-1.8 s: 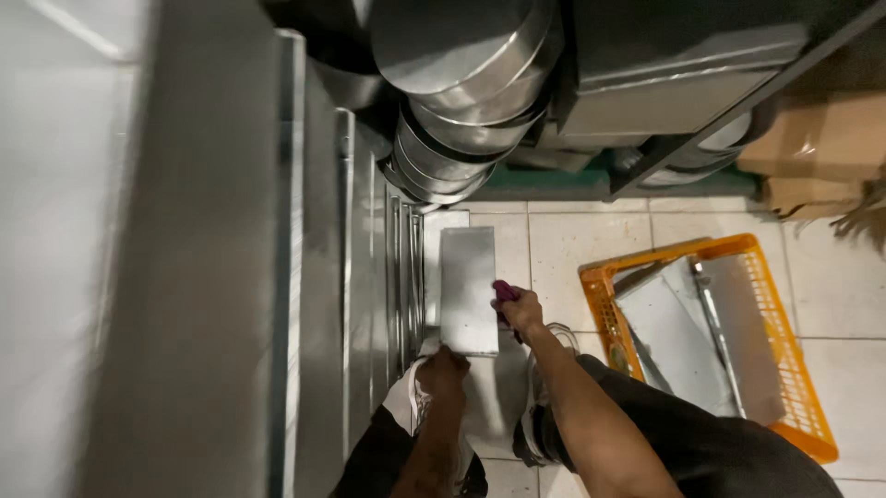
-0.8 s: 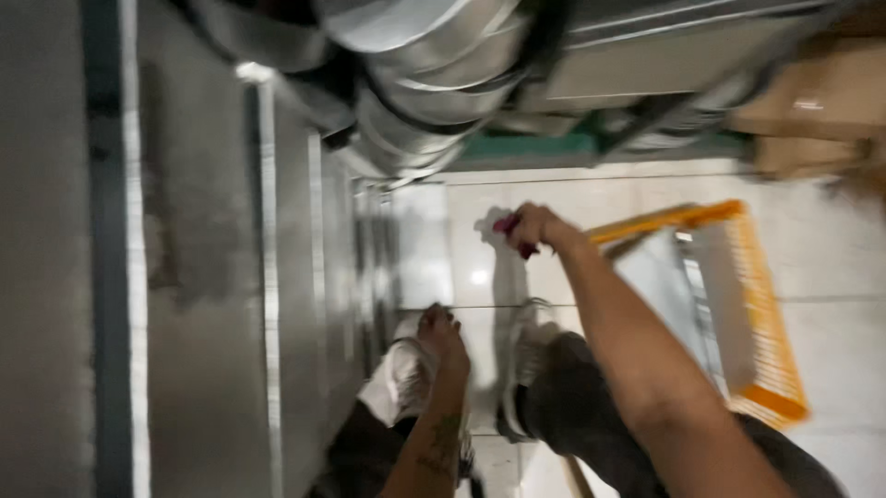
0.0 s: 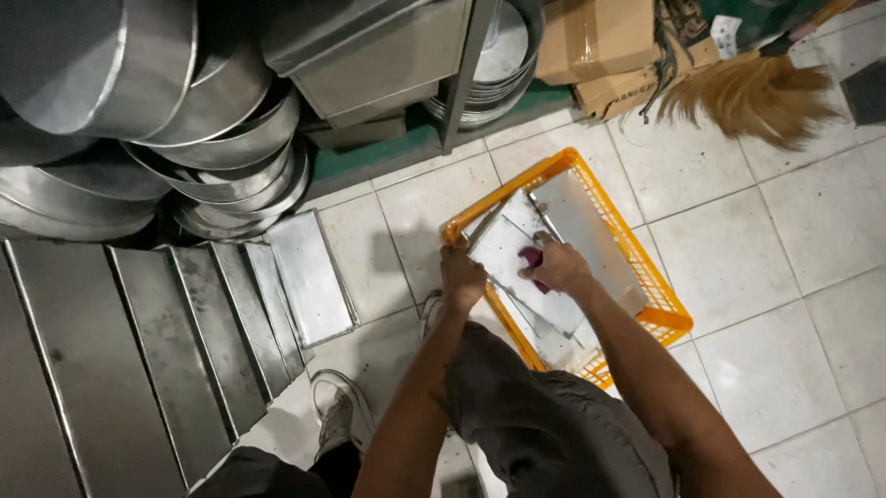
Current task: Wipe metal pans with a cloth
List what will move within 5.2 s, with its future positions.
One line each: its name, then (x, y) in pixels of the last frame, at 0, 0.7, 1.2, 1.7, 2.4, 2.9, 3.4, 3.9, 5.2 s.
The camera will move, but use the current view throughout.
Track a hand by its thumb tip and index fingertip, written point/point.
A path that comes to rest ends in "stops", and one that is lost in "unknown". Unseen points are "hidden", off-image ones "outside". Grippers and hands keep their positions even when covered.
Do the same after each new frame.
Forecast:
flat rectangular metal pan lid: (516, 267) (448, 289) outside outside outside outside outside outside outside
purple cloth: (534, 267) (507, 256) outside outside outside (332, 494) outside outside outside
left hand: (479, 271)/(469, 246) (399, 298)/(381, 292) outside/(243, 495) outside outside outside outside outside outside
right hand: (521, 286)/(536, 249) (484, 274)/(478, 262) outside outside outside outside outside outside outside

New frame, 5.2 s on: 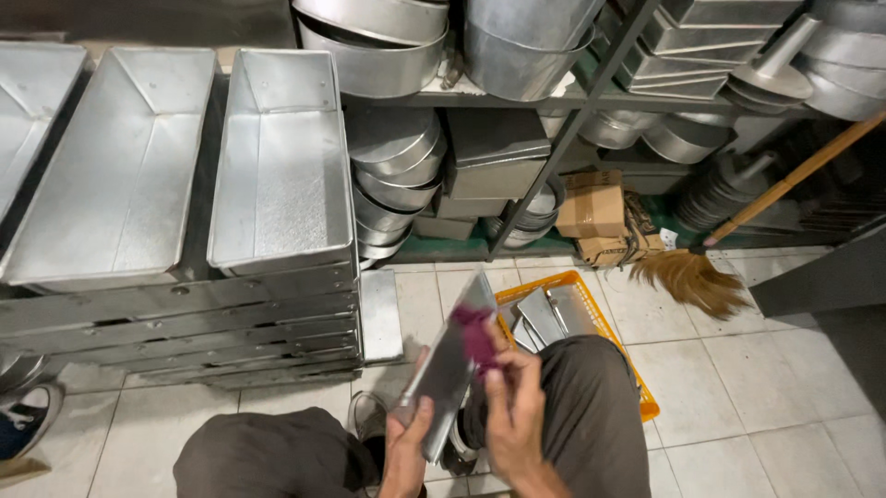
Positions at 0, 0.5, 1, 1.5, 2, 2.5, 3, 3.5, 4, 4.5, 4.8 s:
flat rectangular metal pan lid: (450, 364) (481, 397) (496, 370) (480, 386) (474, 388) (471, 376) (463, 373) (431, 373) (462, 370) (448, 371) (454, 371)
purple cloth: (476, 336) (480, 380) (552, 336) (484, 384) (401, 379) (400, 378) (419, 355) (458, 329) (407, 357) (435, 346) (415, 357)
left hand: (427, 409)/(420, 388) (449, 433)/(457, 402) (410, 399)/(422, 372) (414, 393)/(429, 369) (375, 383)/(419, 370) (373, 383)/(412, 363) (383, 395)/(403, 395) (378, 397)/(401, 366) (403, 400)/(408, 398) (388, 401)/(397, 388) (405, 399)/(414, 379)
right hand: (486, 387)/(485, 374) (497, 395)/(476, 388) (563, 363)/(545, 352) (507, 423)/(480, 403) (415, 439)/(389, 394) (412, 442)/(382, 402) (427, 403)/(412, 360) (462, 386)/(446, 348) (421, 406)/(404, 362) (446, 393)/(432, 350) (433, 391)/(419, 349)

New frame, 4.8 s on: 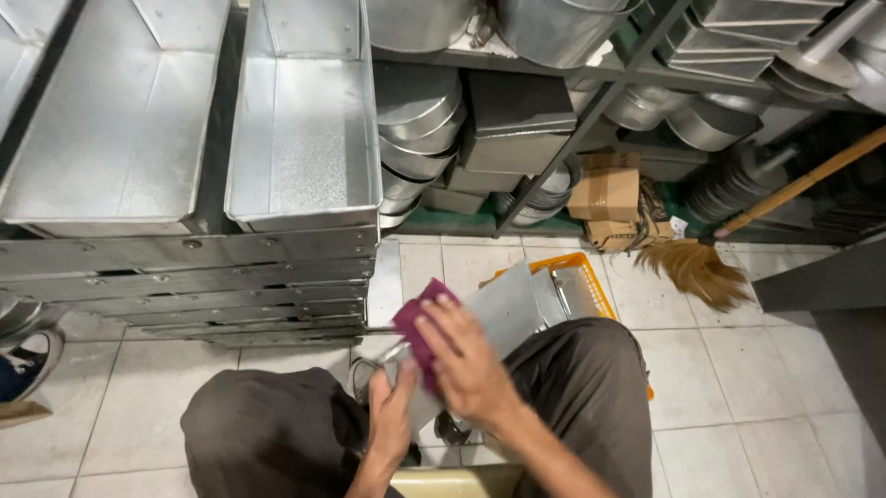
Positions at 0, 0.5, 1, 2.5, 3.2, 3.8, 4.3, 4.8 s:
flat rectangular metal pan lid: (464, 342) (449, 352) (475, 353) (492, 395) (472, 391) (442, 360) (456, 332) (453, 360)
purple cloth: (426, 325) (477, 284) (437, 359) (507, 308) (476, 285) (488, 366) (511, 393) (503, 434)
left hand: (412, 366)/(420, 347) (418, 382)/(430, 341) (427, 381)/(429, 378) (445, 426)/(463, 391) (465, 400)/(459, 392) (442, 378)/(443, 368) (451, 347)/(444, 332) (447, 367)/(442, 365)
right hand: (442, 361)/(430, 317) (488, 316)/(473, 285) (455, 364)/(438, 340) (515, 309)/(511, 314) (470, 341)/(465, 294) (491, 368)/(480, 352) (513, 397)/(499, 388) (505, 430)/(491, 423)

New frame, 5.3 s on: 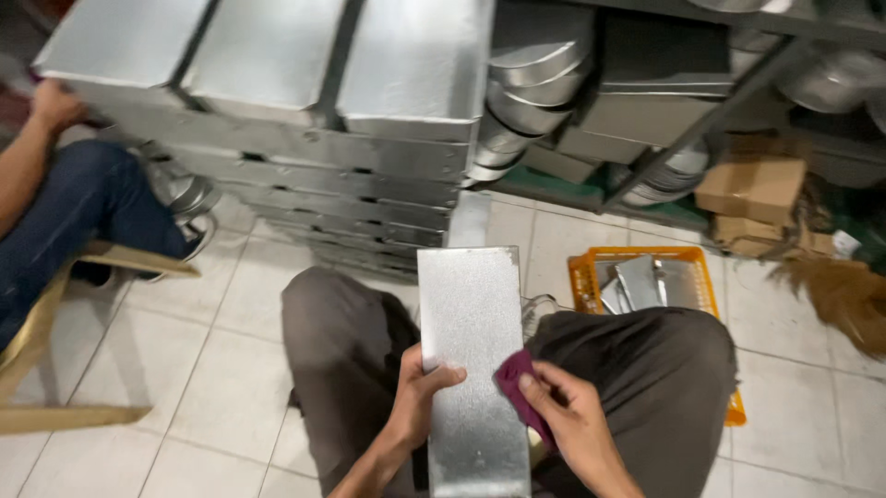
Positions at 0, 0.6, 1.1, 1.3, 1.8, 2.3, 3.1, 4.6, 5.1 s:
flat rectangular metal pan lid: (473, 371) (358, 355) (337, 362) (363, 375) (377, 331) (374, 403) (375, 378) (342, 384) (348, 377)
purple cloth: (523, 387) (429, 393) (429, 420) (408, 356) (467, 378) (446, 400) (355, 391) (370, 340) (363, 333)
left hand: (463, 379)/(458, 376) (355, 368)/(341, 380) (334, 376)/(310, 402) (358, 390)/(325, 416) (253, 363)/(310, 312) (257, 409)/(318, 350) (275, 419)/(326, 347) (222, 427)/(294, 351) (221, 437)/(287, 353)
right hand: (521, 390)/(508, 385) (427, 390)/(418, 397) (417, 415)/(412, 425) (402, 367)/(393, 362) (466, 402)/(466, 371) (482, 435)/(444, 407) (356, 414)/(337, 376) (378, 368)/(358, 340) (379, 396)/(352, 368)

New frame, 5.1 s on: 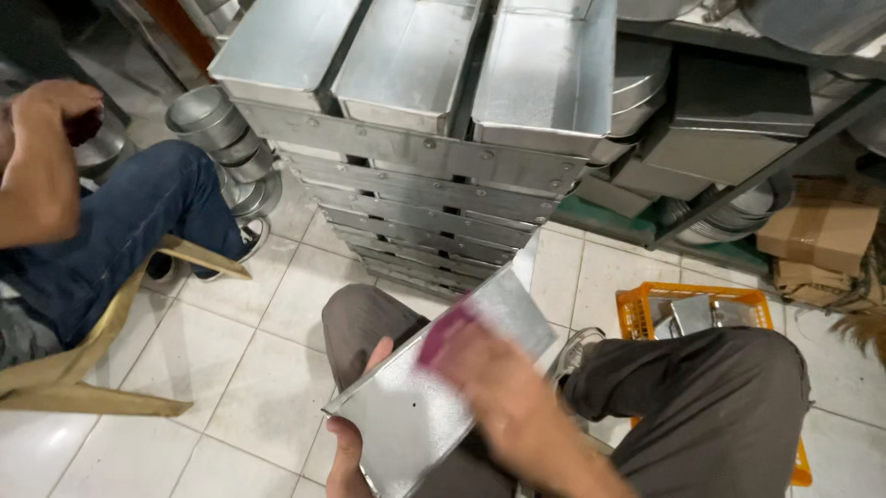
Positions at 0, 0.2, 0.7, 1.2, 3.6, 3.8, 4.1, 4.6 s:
flat rectangular metal pan lid: (440, 380) (440, 367) (435, 366) (444, 377) (488, 428) (505, 429) (543, 344) (489, 365)
purple cloth: (450, 339) (418, 370) (470, 366) (515, 330) (554, 391) (590, 409) (618, 369) (510, 366)
left hand: (331, 423)/(387, 349) (335, 416)/(386, 345) (314, 408)/(371, 340) (346, 404)/(396, 347) (364, 452)/(355, 459) (403, 403)/(393, 418) (424, 363)/(407, 314) (470, 372)/(481, 353)
right hand: (464, 404)/(437, 373) (444, 446)/(416, 394) (518, 406)/(469, 398) (546, 352)/(531, 325) (561, 400)/(542, 373) (573, 421)/(565, 410) (607, 405)/(616, 379) (518, 432)/(506, 396)

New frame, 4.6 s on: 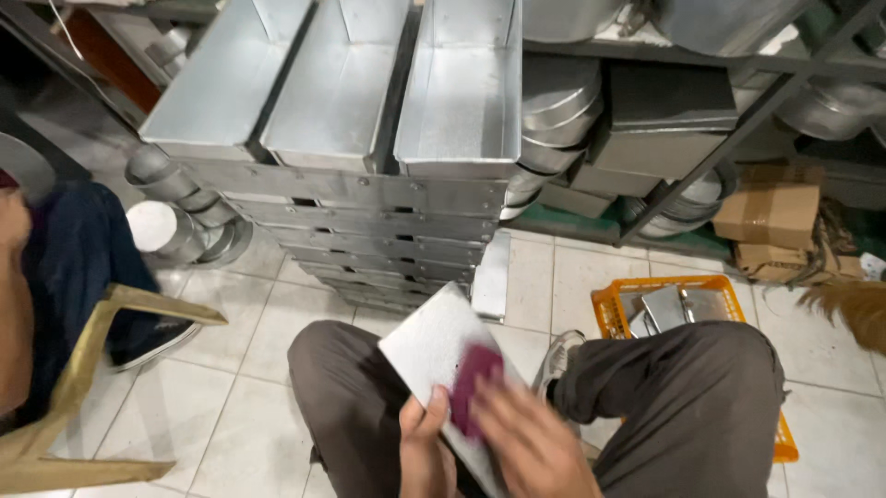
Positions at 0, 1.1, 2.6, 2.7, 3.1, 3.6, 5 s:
flat rectangular metal pan lid: (460, 387) (478, 411) (471, 388) (461, 378) (472, 389) (465, 398) (510, 313)
purple cloth: (476, 387) (431, 342) (473, 355) (457, 393) (467, 391) (508, 402) (553, 350)
left hand: (444, 397)/(455, 375) (468, 438)/(457, 440) (430, 377)/(455, 364) (419, 366)/(450, 372) (429, 371)/(465, 386) (416, 399)/(434, 380) (488, 352)/(484, 356)
right hand: (491, 452)/(475, 418) (449, 360)/(437, 329) (459, 419)/(444, 382) (459, 472)/(438, 434) (480, 452)/(449, 433) (512, 422)/(514, 366) (559, 349)/(550, 357)

